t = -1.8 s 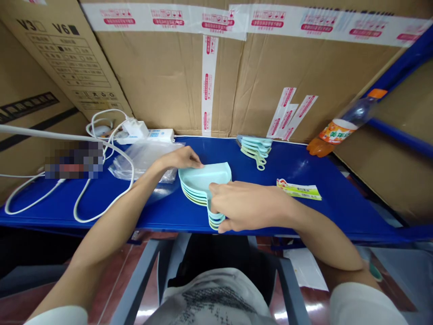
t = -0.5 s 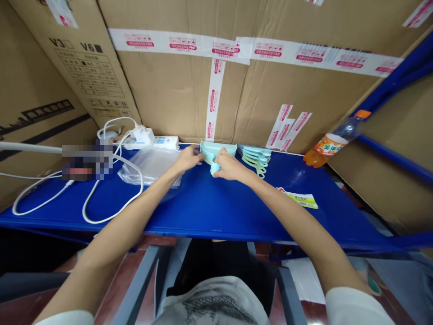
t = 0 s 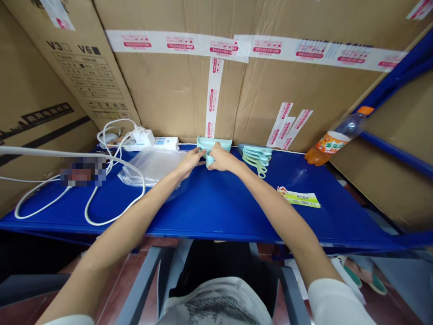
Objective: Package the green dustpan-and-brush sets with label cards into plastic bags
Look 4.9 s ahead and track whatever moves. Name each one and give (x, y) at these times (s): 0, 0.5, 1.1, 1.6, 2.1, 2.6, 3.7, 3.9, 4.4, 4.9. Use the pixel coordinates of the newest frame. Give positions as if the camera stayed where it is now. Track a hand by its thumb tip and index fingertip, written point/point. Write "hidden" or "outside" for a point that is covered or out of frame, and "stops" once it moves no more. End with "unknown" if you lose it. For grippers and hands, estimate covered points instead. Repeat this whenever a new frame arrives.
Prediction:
stack of green dustpans: (213, 147) (215, 148) (210, 151) (210, 151) (204, 149) (204, 149) (204, 149) (204, 149) (213, 150) (212, 148)
stack of green brushes: (256, 156) (256, 156) (253, 154) (257, 156) (261, 150) (230, 157) (244, 153) (265, 149) (249, 155) (245, 153)
left hand: (208, 150)/(208, 151) (209, 148)/(208, 150) (202, 145)/(204, 141) (203, 146)/(202, 141) (198, 144)/(201, 139) (223, 158)/(236, 160) (234, 174)/(239, 143) (234, 168)/(237, 146) (215, 153)/(208, 145) (216, 157)/(212, 147)
right hand: (209, 169)/(212, 162) (210, 167)/(210, 157) (259, 161)/(264, 159) (260, 178)/(261, 180) (266, 164)/(270, 165) (240, 187)/(240, 194) (251, 183)/(250, 180) (270, 173)/(272, 174) (247, 171)/(253, 176) (250, 172)/(251, 173)

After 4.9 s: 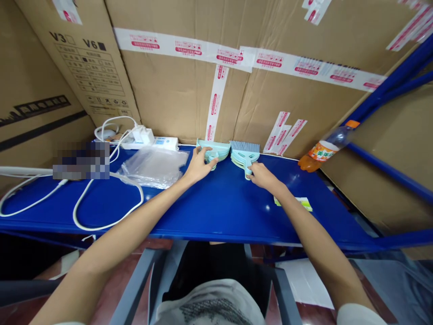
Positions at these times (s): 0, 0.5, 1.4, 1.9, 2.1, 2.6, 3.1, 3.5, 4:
right hand: (248, 176)/(248, 176) (246, 178)/(247, 177) (243, 172)/(249, 174) (242, 177)/(248, 175) (242, 178)/(247, 176) (245, 178)/(246, 178) (244, 176)/(249, 181) (244, 176)/(246, 179) (240, 171)/(243, 175)

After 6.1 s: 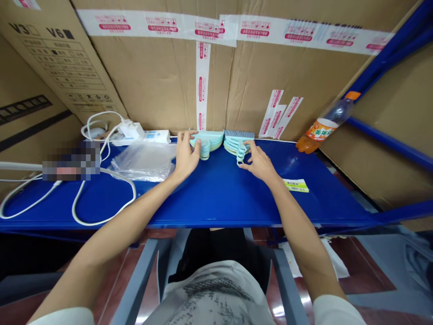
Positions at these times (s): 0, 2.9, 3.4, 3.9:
left hand: (201, 138)/(198, 134) (240, 143)/(236, 141) unknown
right hand: (241, 166)/(242, 146) (250, 143)/(252, 143) unknown

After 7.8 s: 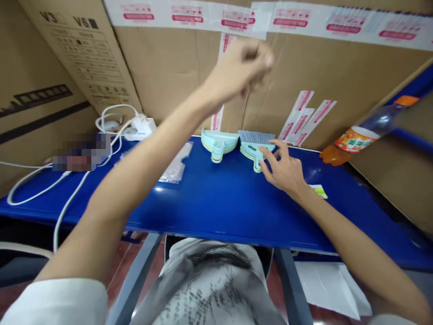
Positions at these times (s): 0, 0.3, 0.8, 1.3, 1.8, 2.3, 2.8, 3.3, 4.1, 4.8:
green dustpan: hidden hidden hidden (221, 116) (236, 179) (231, 201) (224, 189) (218, 187) (208, 181) (209, 185)
green dustpan: hidden hidden hidden hidden hidden hidden hidden (241, 128) (256, 190) (257, 191)
right hand: (262, 160)/(259, 148) (270, 155)/(267, 143) (269, 156)/(266, 149) (271, 158)/(268, 151) (267, 166)/(262, 159) (245, 160)/(241, 161) (214, 152)/(217, 155) (257, 155)/(257, 161) (266, 241)/(270, 244) (270, 188)/(271, 189)

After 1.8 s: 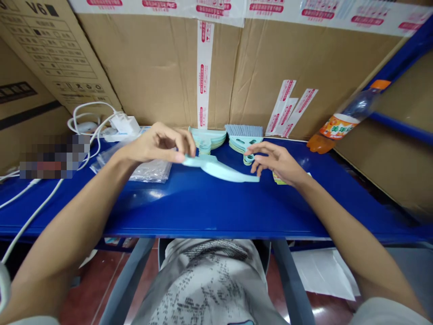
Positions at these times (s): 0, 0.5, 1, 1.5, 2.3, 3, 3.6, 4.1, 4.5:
stack of green brushes: (244, 141) (244, 141) (244, 141) (244, 141) (244, 141) (244, 141) (243, 139) (252, 144) (256, 145)
green dustpan: (222, 170) (219, 194) (212, 183) (205, 181) (195, 176) stops
green dustpan: hidden hidden hidden (225, 117) (246, 183) stops
left hand: (190, 161)/(179, 162) (198, 268)/(187, 254) (213, 246)/(203, 234) (203, 249)/(197, 233) (184, 234)/(183, 224) (195, 208)/(184, 211) (206, 148)/(195, 156) (203, 145)/(195, 153) (199, 148)/(199, 145)
right hand: (254, 155)/(249, 149) (232, 152)/(229, 154) (200, 146)/(204, 150) (241, 142)/(242, 148) (257, 232)/(262, 235) (258, 176)/(259, 178) (241, 157)/(250, 134) (265, 158)/(265, 144) (274, 155)/(271, 146)

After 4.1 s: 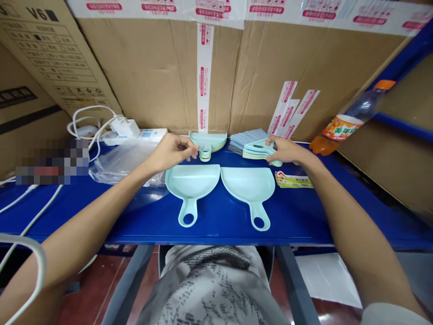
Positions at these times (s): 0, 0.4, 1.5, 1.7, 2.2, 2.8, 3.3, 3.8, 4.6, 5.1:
stack of green brushes: (253, 146) (257, 147) (246, 146) (245, 146) (244, 147) (251, 146) (243, 148) stops
left hand: (202, 148)/(195, 157) (199, 151)/(199, 148) (195, 147)/(196, 145) (198, 148)/(196, 147) (206, 165)/(206, 170) (205, 164)/(205, 168) (202, 153)/(202, 147) (202, 155)/(199, 155) (202, 155)/(199, 155) (211, 179)/(214, 173)
right hand: (267, 160)/(266, 146) (275, 158)/(272, 148) (266, 148)/(258, 128) (268, 147)/(262, 131) (264, 146)/(262, 143) (267, 148)/(268, 144) (264, 144)/(258, 137) (258, 139)/(258, 135) (254, 155)/(259, 132) (238, 186)/(228, 167)

